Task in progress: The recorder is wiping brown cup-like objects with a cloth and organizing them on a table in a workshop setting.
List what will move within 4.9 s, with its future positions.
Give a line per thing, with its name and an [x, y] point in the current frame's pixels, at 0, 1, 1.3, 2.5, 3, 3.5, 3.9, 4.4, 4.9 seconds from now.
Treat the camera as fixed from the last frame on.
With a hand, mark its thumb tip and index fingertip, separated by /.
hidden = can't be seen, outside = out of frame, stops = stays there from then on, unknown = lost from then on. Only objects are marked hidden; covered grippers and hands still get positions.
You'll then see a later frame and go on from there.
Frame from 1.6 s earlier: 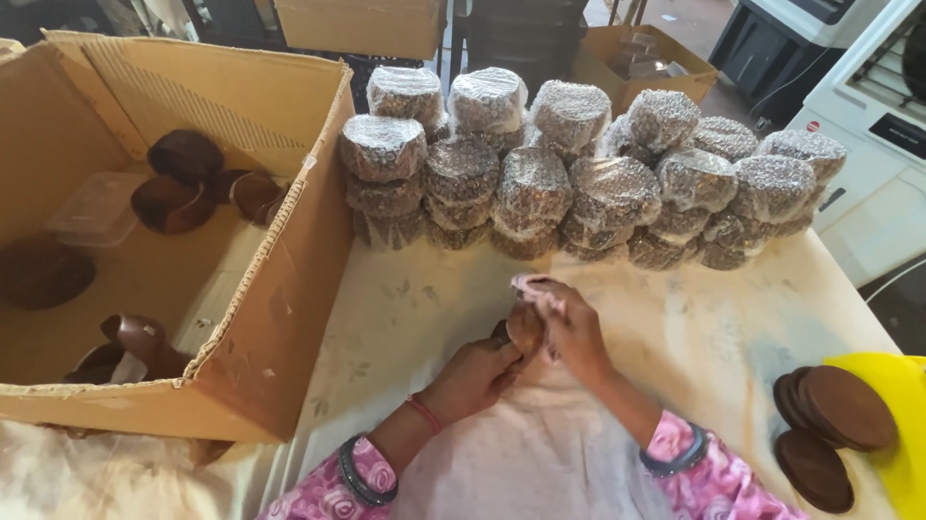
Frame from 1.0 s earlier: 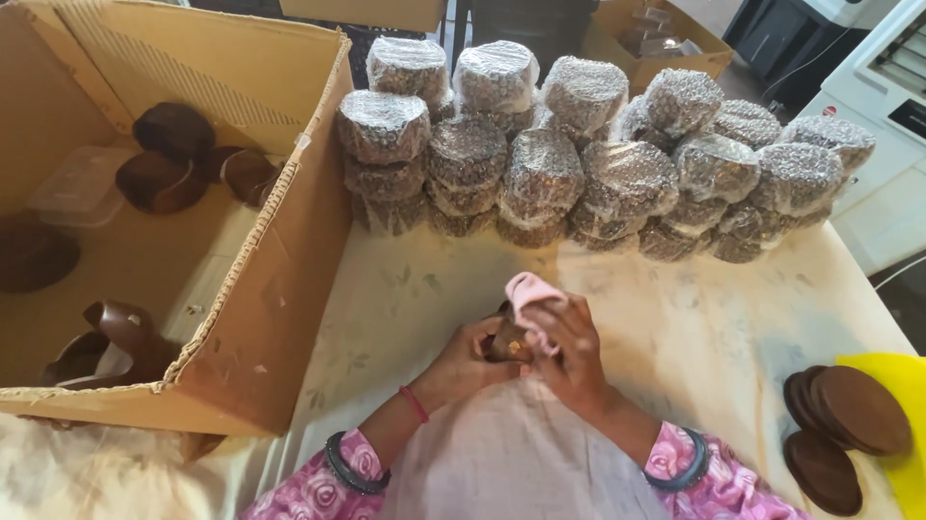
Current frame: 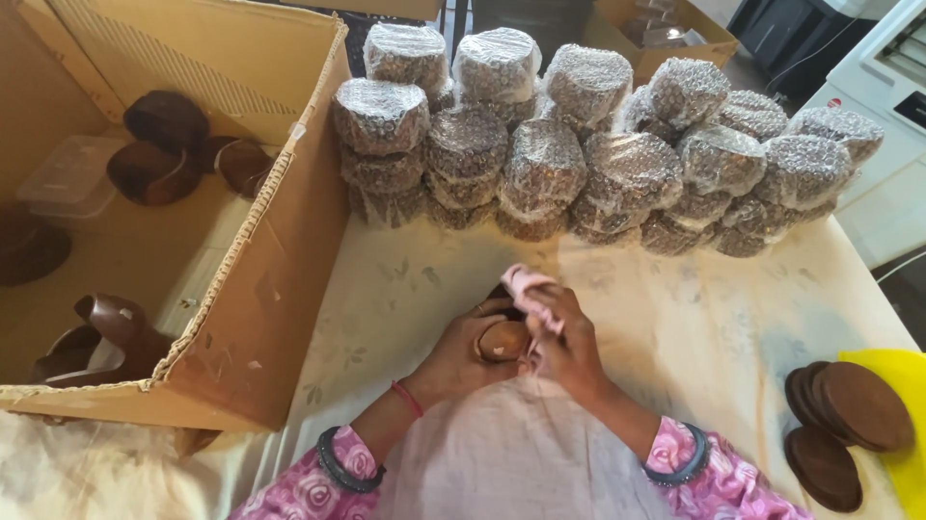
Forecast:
brown wooden cup-like holder: [502, 331] [480, 297] [485, 306] [504, 354] [528, 342] [502, 313] [469, 294] [506, 315] [493, 325]
left hand: [526, 372]/[530, 327] [491, 317]/[494, 286] [505, 338]/[511, 308] [520, 379]/[525, 368] [519, 386]/[519, 364] [510, 333]/[513, 291] [471, 298]/[475, 271] [512, 362]/[519, 307] [514, 358]/[520, 310]
right hand: [534, 317]/[526, 295] [525, 342]/[512, 302] [523, 341]/[509, 304] [526, 354]/[509, 327] [546, 308]/[534, 287] [534, 307]/[532, 276] [502, 351]/[501, 303] [549, 306]/[534, 282] [516, 335]/[504, 305]

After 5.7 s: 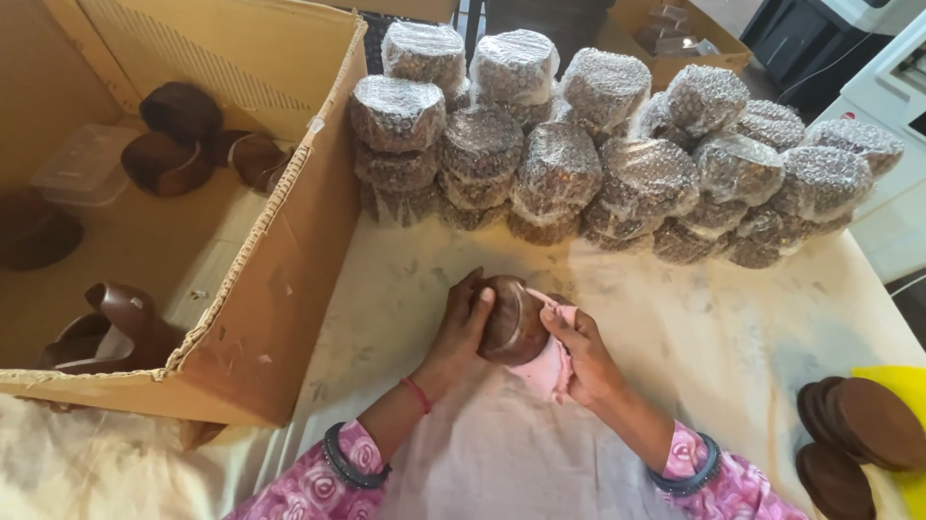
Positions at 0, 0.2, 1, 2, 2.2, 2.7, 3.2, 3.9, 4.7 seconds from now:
brown wooden cup-like holder: [509, 321] [525, 317] [504, 310] [542, 302] [551, 300] stops
pink cloth: [548, 361] [556, 350] [541, 306] [547, 304] [559, 284] [555, 315] [544, 305] [578, 298] [568, 299]
left hand: [492, 298]/[480, 271] [534, 348]/[502, 268] [483, 287]/[526, 291] [524, 271]/[563, 277] [539, 281]/[553, 261] [534, 272]/[569, 270] [529, 266]/[567, 271] [552, 290]/[566, 264] [549, 288]/[571, 265]
right hand: [552, 307]/[523, 295] [572, 311]/[544, 306] [558, 307]/[563, 295] [556, 327]/[547, 301] [563, 319]/[559, 287] [556, 320]/[557, 289] [555, 322]/[556, 291] [562, 314]/[560, 277] [563, 313]/[561, 283]

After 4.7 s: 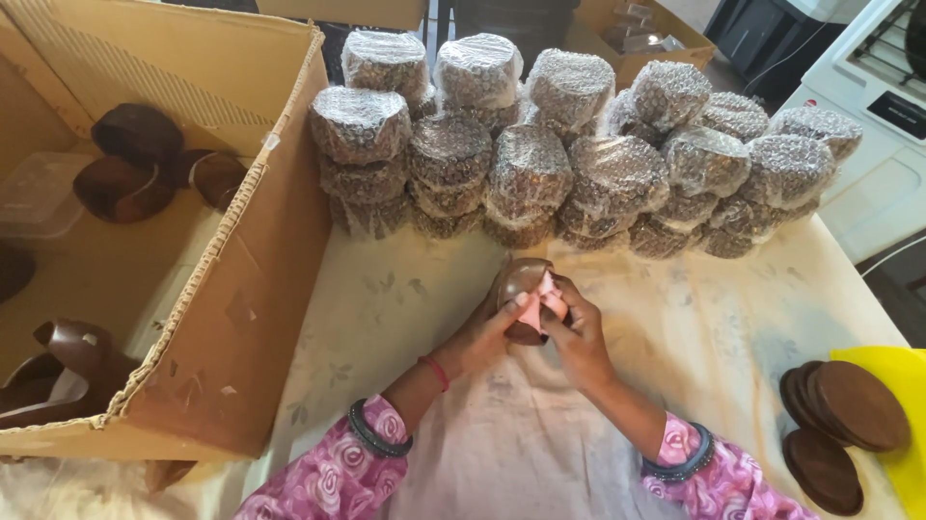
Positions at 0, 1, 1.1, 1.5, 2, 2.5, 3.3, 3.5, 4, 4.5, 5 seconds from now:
brown wooden cup-like holder: [524, 300] [515, 306] [516, 301] [520, 301] [524, 302] [512, 295] [512, 312] [517, 317] [519, 319] [516, 297] [511, 294]
pink cloth: [541, 303] [532, 318] [541, 308] [532, 319] [536, 295] [579, 253] [552, 282] [553, 283] [554, 284] [530, 337] [532, 349]
left hand: [520, 294]/[541, 269] [505, 279]/[540, 277] [509, 283]/[538, 272] [508, 282]/[540, 273] [520, 296]/[542, 274] [489, 267]/[526, 271] [509, 284]/[538, 285] [518, 294]/[540, 282] [514, 289]/[537, 288] [514, 289]/[521, 260] [505, 285]/[510, 250]
right hand: [537, 317]/[533, 287] [530, 331]/[523, 302] [532, 327]/[526, 298] [530, 325]/[529, 299] [538, 319]/[533, 288] [577, 281]/[579, 259] [546, 301]/[547, 277] [550, 301]/[555, 274] [554, 297]/[557, 271] [535, 341]/[518, 323] [524, 351]/[512, 333]

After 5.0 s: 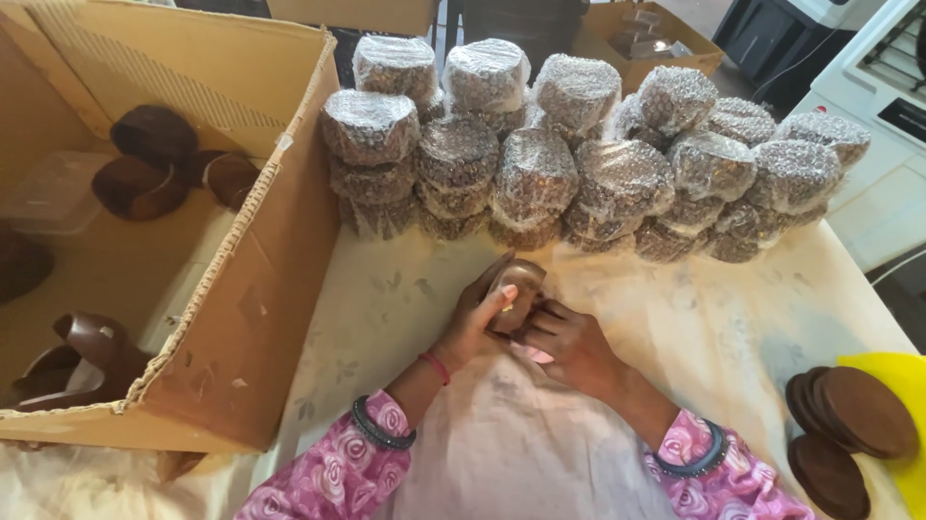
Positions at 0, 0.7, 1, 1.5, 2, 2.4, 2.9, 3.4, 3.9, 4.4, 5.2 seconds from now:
brown wooden cup-like holder: [515, 298] [528, 300] [538, 305] [525, 303] [526, 311] [532, 320] [543, 320] [549, 319] [548, 335] [535, 342] [531, 342]
pink cloth: [535, 352] [538, 341] [532, 353] [570, 334] [675, 357] [713, 364] stops
left hand: [509, 289]/[515, 254] [512, 294]/[521, 258] [539, 317]/[522, 264] [494, 271]/[529, 277] [504, 282]/[537, 281] [501, 293]/[515, 265] [524, 324]/[517, 282] [543, 357]/[526, 278] [551, 374]/[534, 293] [532, 382]/[521, 300] [526, 380]/[513, 301]
right hand: [527, 355]/[515, 336] [535, 341]/[523, 323] [526, 361]/[517, 345] [568, 350]/[560, 346] [652, 360]/[647, 322] [563, 358]/[577, 308] [585, 351]/[583, 310] [607, 375]/[601, 336] outside outside outside

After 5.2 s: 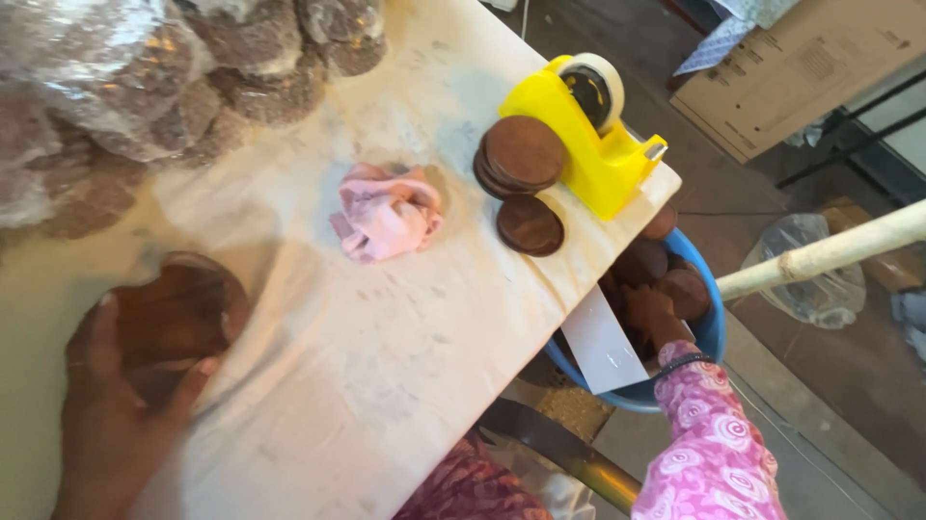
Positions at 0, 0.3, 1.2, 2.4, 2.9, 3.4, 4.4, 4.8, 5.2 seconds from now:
brown wooden cup-like holder: [174, 326] [163, 321] [155, 316] [162, 308] [120, 304] [70, 316] stops
pink cloth: [388, 211] [388, 211] [388, 211] [388, 211] [388, 211] [388, 211] [171, 351] [194, 378] [176, 409]
stack of round wooden coasters: hidden hidden [495, 272] [428, 288] stops
round wooden coaster: hidden hidden [490, 270] [343, 307] [172, 258] [175, 328] [207, 359] [207, 347] [212, 332]
left hand: [205, 369]/[91, 305] [198, 367]/[89, 295] [182, 363]/[71, 296] [194, 353]/[81, 288] [163, 350]/[37, 297] [148, 345]/[221, 309] [126, 345]/[238, 331] [136, 337]/[234, 331] [161, 325]/[244, 340]
right hand: [626, 303]/[620, 289] [621, 296]/[619, 288] [510, 270]/[492, 234] [358, 345]/[312, 274] [196, 262]/[189, 238] [200, 352]/[180, 333] [202, 349]/[144, 344] [222, 381]/[179, 384] [212, 404]/[152, 412]

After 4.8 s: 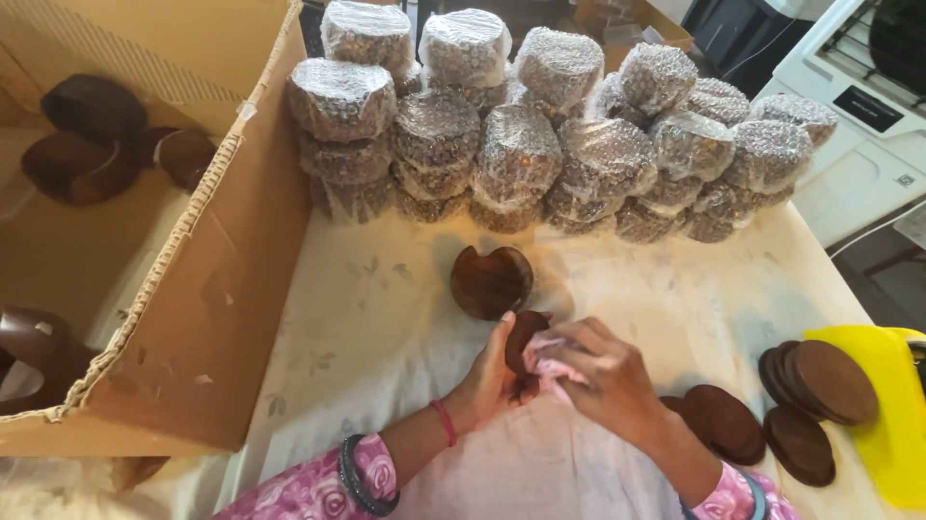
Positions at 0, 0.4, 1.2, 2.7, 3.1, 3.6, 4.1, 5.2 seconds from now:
pink cloth: [551, 360] [539, 370] [559, 340] [598, 322] [567, 340] [577, 325] [599, 336] [573, 329]
round wooden coaster: [527, 347] [530, 340] [526, 339] [561, 309] [568, 303] [567, 315] [560, 325] [559, 313]
left hand: [503, 312]/[544, 349] [510, 316]/[541, 359] [499, 304]/[551, 339] [546, 286]/[567, 296] [532, 285]/[577, 304] [542, 297]/[576, 288] [541, 293]/[567, 297] [534, 289]/[571, 286]
right hand: [549, 374]/[540, 357] [540, 383]/[527, 361] [560, 357]/[546, 327] [586, 325]/[591, 295] [560, 347]/[550, 311] [577, 342]/[565, 306] [588, 327]/[592, 295] [574, 346]/[561, 321]

